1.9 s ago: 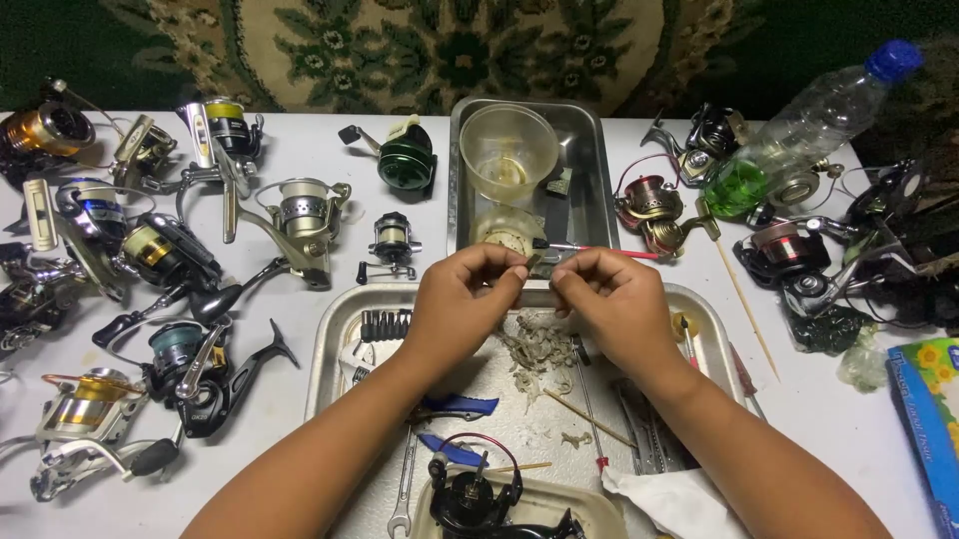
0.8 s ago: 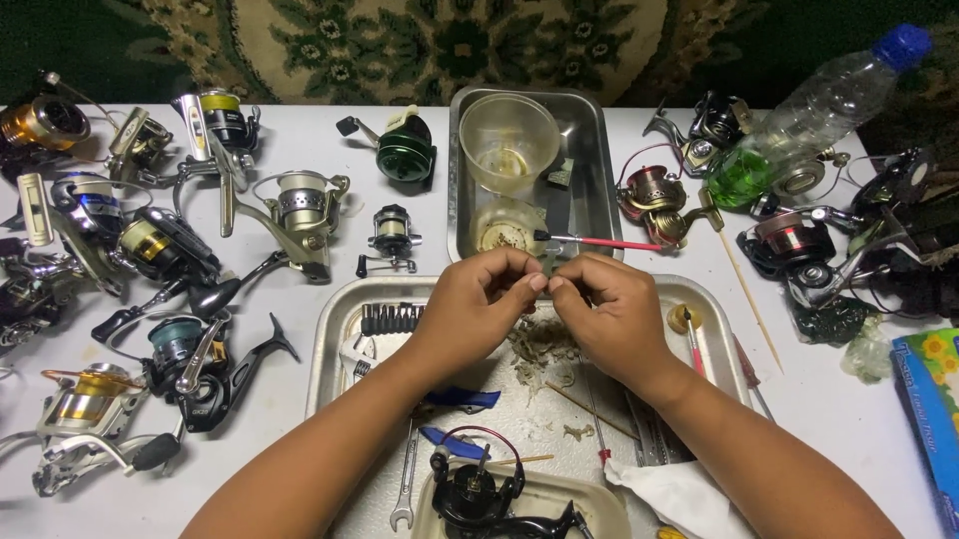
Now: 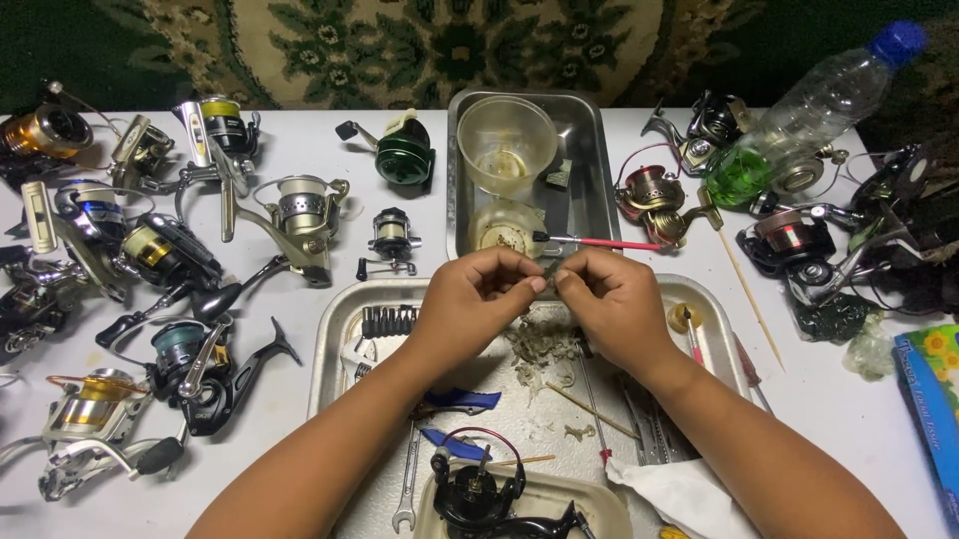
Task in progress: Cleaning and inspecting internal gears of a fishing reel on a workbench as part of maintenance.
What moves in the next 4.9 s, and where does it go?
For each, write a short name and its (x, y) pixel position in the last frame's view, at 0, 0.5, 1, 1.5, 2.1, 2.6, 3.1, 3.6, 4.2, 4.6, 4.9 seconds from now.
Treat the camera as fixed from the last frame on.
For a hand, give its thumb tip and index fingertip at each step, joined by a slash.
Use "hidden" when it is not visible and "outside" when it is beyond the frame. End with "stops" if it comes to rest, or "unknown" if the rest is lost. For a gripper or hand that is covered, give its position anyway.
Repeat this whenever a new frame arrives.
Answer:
right hand: (563, 270)/(555, 289) (553, 274)/(549, 295) (550, 267)/(545, 297) (546, 278)/(537, 299) (544, 285)/(535, 307) (545, 280)/(540, 305) (541, 288)/(541, 314) (542, 291)/(540, 315) (536, 296)/(536, 320) (544, 283)/(542, 315) (539, 294)/(542, 326)

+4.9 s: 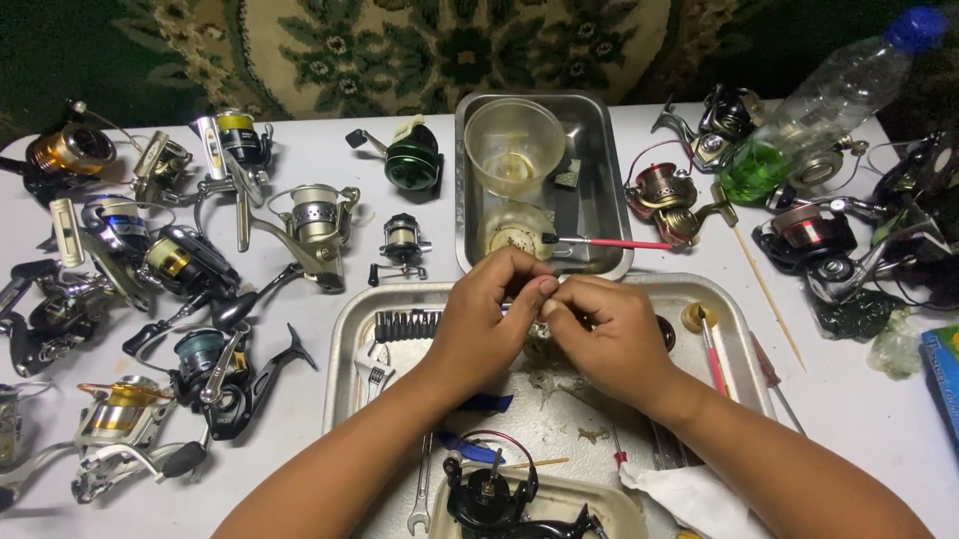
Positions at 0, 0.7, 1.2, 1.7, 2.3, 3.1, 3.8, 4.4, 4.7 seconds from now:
right hand: (548, 297)/(552, 329) (558, 282)/(552, 309) (555, 287)/(553, 312) (553, 285)/(554, 311) (567, 270)/(566, 306) (564, 268)/(561, 297) (571, 266)/(559, 290) (572, 272)/(565, 296) (568, 271)/(563, 297)

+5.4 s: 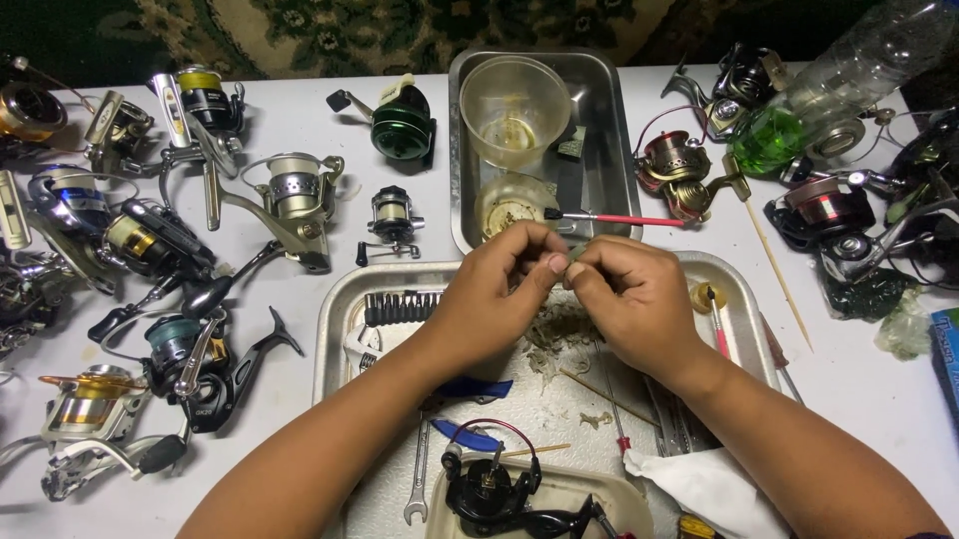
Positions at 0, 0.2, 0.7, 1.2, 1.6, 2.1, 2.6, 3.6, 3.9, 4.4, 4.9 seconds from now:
left hand: (558, 262)/(563, 252) (559, 253)/(580, 234) (551, 245)/(553, 257) (558, 248)/(560, 253) (559, 250)/(558, 255) (557, 248)/(558, 255) (560, 247)/(560, 256) (558, 251)/(553, 263) stops
right hand: (575, 256)/(576, 293) (566, 261)/(574, 293) (561, 256)/(560, 273) (568, 256)/(567, 278) (564, 261)/(568, 276) (556, 261)/(560, 278) (566, 261)/(566, 275) (552, 272)/(560, 287) (559, 267)/(561, 282) (551, 273)/(559, 287) (560, 266)/(568, 281)

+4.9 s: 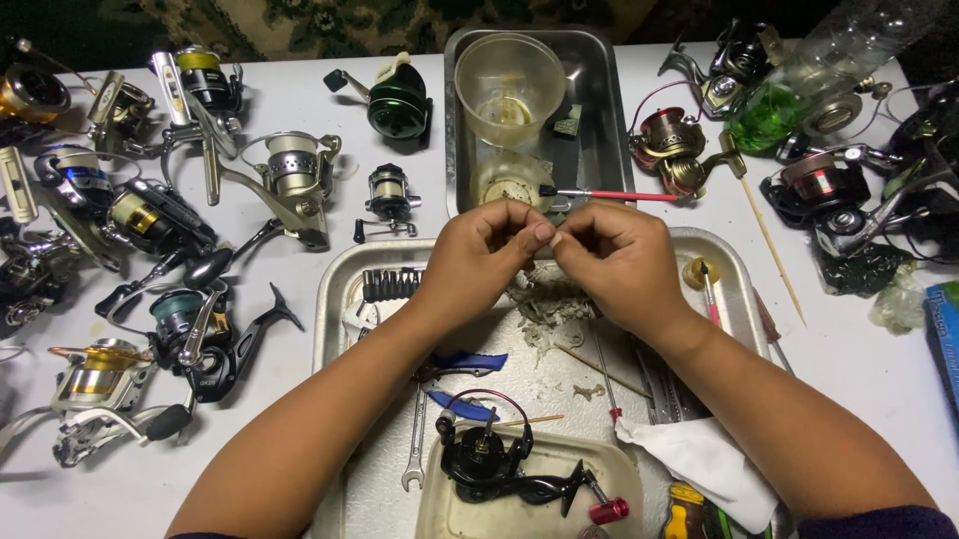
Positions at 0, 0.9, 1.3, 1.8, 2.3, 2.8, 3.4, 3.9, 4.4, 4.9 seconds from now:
left hand: (551, 221)/(546, 231) (547, 221)/(523, 244) (545, 227)/(541, 227) (533, 223)/(536, 215) (535, 235)/(541, 212) (541, 231)/(542, 235) (533, 234)/(541, 249) stops
right hand: (552, 236)/(560, 250) (541, 245)/(542, 212) (544, 226)/(547, 210) (561, 224)/(552, 209) (560, 222)/(556, 208) (551, 230)/(549, 227) stops

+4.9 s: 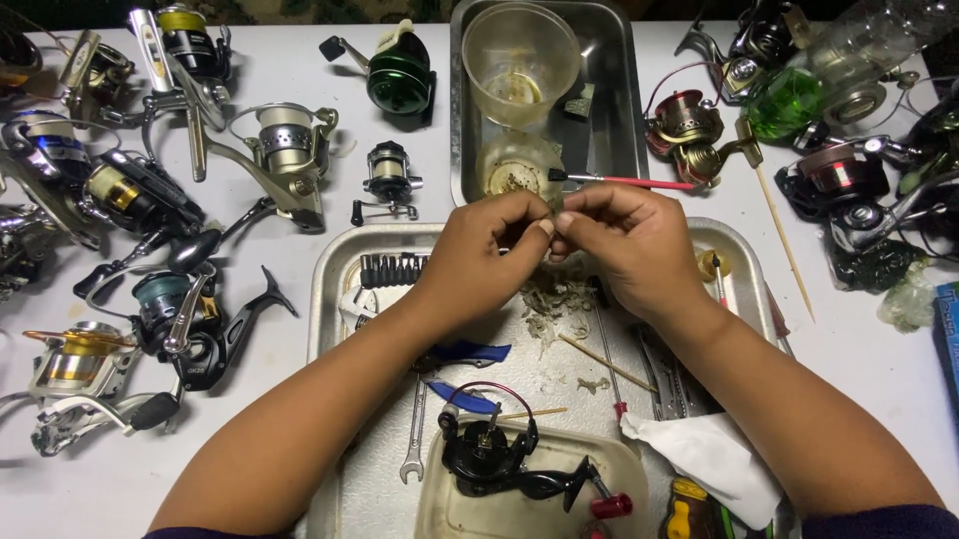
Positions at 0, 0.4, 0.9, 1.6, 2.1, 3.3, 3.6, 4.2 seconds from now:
small grey-green sandpaper piece: (554, 204) (552, 198) (554, 203) (582, 190) (560, 204) stops
left hand: (543, 225)/(555, 239) (545, 229)/(555, 239) (539, 220)/(550, 234) (532, 208)/(542, 225) (546, 214)/(559, 222) (539, 219)/(546, 215) stops
right hand: (556, 224)/(561, 210) (554, 212)/(553, 198) (557, 214)/(560, 205) (584, 197)/(590, 185) (559, 214)/(563, 210) (553, 217)/(550, 227) stops

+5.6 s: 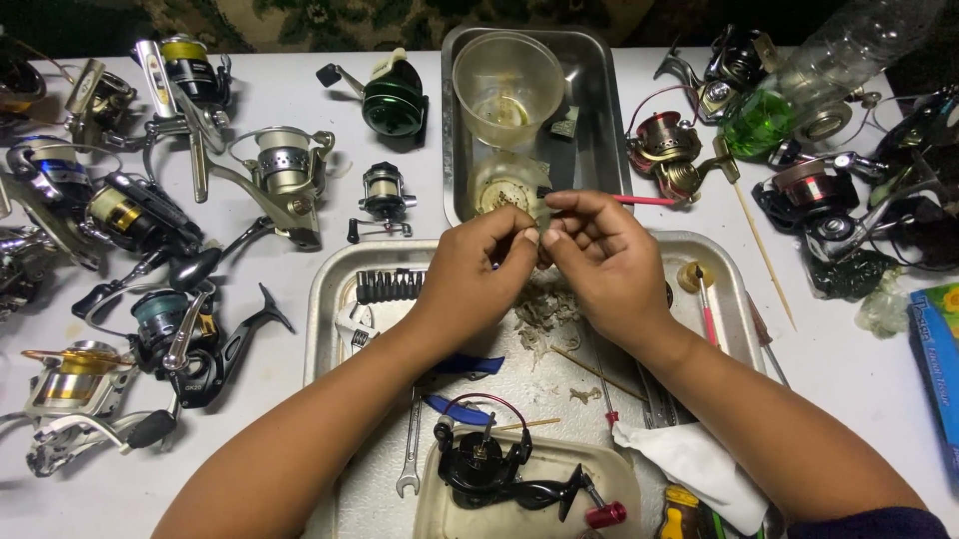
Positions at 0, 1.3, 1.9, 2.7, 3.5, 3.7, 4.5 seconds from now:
right hand: (560, 235)/(559, 198) (545, 237)/(549, 226) (552, 233)/(555, 224) (552, 229)/(547, 232) (553, 226)/(554, 259) (552, 231)/(554, 259) (564, 230)/(564, 268)

